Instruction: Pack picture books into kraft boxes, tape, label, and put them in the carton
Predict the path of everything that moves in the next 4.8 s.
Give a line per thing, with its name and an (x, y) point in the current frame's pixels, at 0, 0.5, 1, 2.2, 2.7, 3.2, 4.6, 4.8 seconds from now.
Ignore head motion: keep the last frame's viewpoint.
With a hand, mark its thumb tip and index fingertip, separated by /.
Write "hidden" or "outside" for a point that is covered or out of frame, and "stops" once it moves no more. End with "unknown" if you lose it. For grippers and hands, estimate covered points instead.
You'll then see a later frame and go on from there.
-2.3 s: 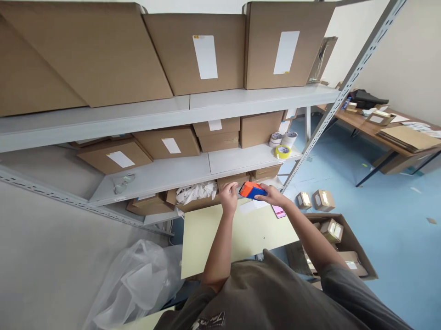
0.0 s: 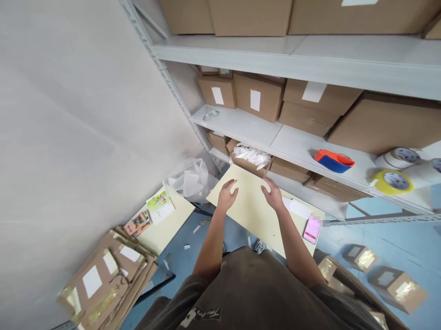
small pink picture book: (138, 223) (138, 223) (138, 223) (138, 223) (142, 227) (139, 226) (241, 180) (256, 180)
left hand: (236, 189)/(238, 181) (188, 197)/(187, 189) (154, 208)/(152, 200) (144, 230)/(141, 232) unknown
right hand: (262, 186)/(262, 178) (211, 189)/(213, 180) (178, 196)/(179, 187) (148, 221)/(144, 216) (150, 223)/(150, 222) (150, 230)/(151, 223) (245, 193)/(250, 177) (259, 192)/(265, 178)

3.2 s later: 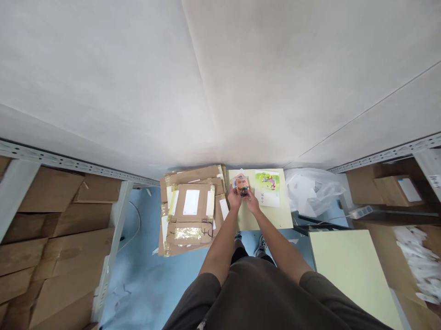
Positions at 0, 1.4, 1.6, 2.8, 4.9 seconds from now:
small pink picture book: (240, 184) outside outside outside (369, 239)
left hand: (242, 189)/(237, 185) outside outside outside (387, 252)/(379, 242)
right hand: (244, 197)/(245, 188) outside outside outside (387, 268)/(380, 263)

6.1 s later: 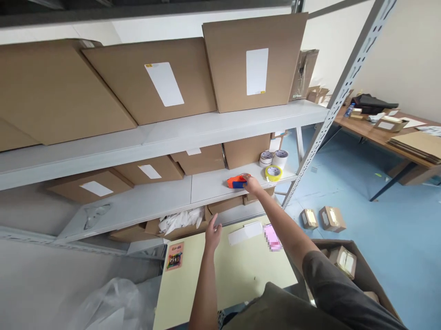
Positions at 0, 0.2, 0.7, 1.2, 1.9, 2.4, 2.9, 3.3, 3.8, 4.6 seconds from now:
orange and blue tape dispenser: (238, 182) (237, 181) (238, 212) (250, 258) (256, 264) stops
left hand: (221, 222)/(217, 214) (217, 226)/(214, 219) (210, 238)/(210, 228) (213, 270)/(214, 257) (204, 271)/(204, 258) (154, 315)/(152, 301) outside outside outside outside
right hand: (244, 185)/(240, 178) (242, 186)/(240, 179) (243, 219)/(241, 215) (254, 269)/(252, 261) (238, 263)/(240, 250) (189, 279)/(186, 263) outside outside outside outside

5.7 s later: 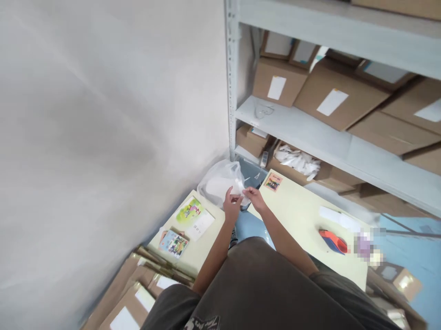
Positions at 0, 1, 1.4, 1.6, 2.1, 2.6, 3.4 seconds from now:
white foam wrapping sheet: (234, 191) (304, 215) (291, 202) (293, 202) (287, 211) (290, 220) (292, 219)
left hand: (242, 197)/(234, 187) (291, 205)/(286, 210) (270, 188)/(264, 192) (268, 187)/(262, 189) (294, 210)/(294, 210) (287, 220)/(287, 211) (289, 219)/(288, 207)
right hand: (243, 191)/(245, 194) (327, 225)/(321, 228) (326, 221)/(316, 220) (327, 226)/(318, 225) (310, 224)/(310, 225) (312, 232)/(310, 232) (316, 232)/(318, 226)

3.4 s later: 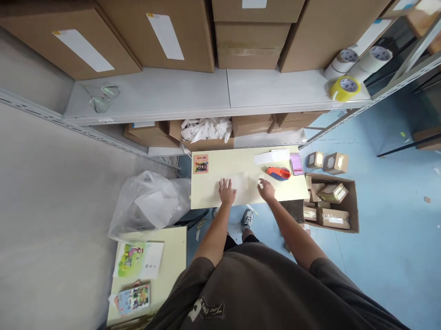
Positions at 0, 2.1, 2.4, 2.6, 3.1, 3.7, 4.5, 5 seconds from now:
small pink picture book: (201, 163) (197, 172) (209, 187) (210, 190) (210, 188) (224, 187) (228, 185) (243, 183)
white foam wrapping sheet: (238, 188) (235, 187) (235, 187) (235, 187) (235, 189) (242, 186) (242, 186) (249, 184)
right hand: (259, 186)/(260, 179) (202, 178)/(202, 176) (214, 192)/(214, 192) (218, 194)/(220, 190) (212, 196)/(211, 192) (231, 190)/(231, 191) (231, 195)/(230, 189) (249, 193)/(249, 189)

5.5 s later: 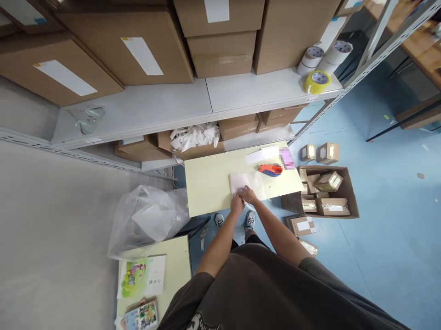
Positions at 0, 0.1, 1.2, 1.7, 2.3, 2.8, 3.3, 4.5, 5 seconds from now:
small pink picture book: (239, 183) (238, 184) (233, 185) (213, 183) (191, 173) (198, 172) stops
white foam wrapping sheet: (245, 184) (244, 185) (233, 185) (213, 183) (191, 173) (198, 172) stops
left hand: (242, 200)/(244, 194) (236, 197)/(236, 191) (241, 194)/(239, 190) (206, 184)/(208, 184) (184, 178)/(185, 174) (199, 177)/(197, 170) (198, 234)/(192, 228) outside outside
right hand: (239, 194)/(237, 189) (240, 195)/(238, 189) (242, 190)/(242, 188) (220, 182)/(217, 182) (198, 174)/(200, 170) (219, 170)/(217, 160) (214, 209)/(208, 202) outside unknown

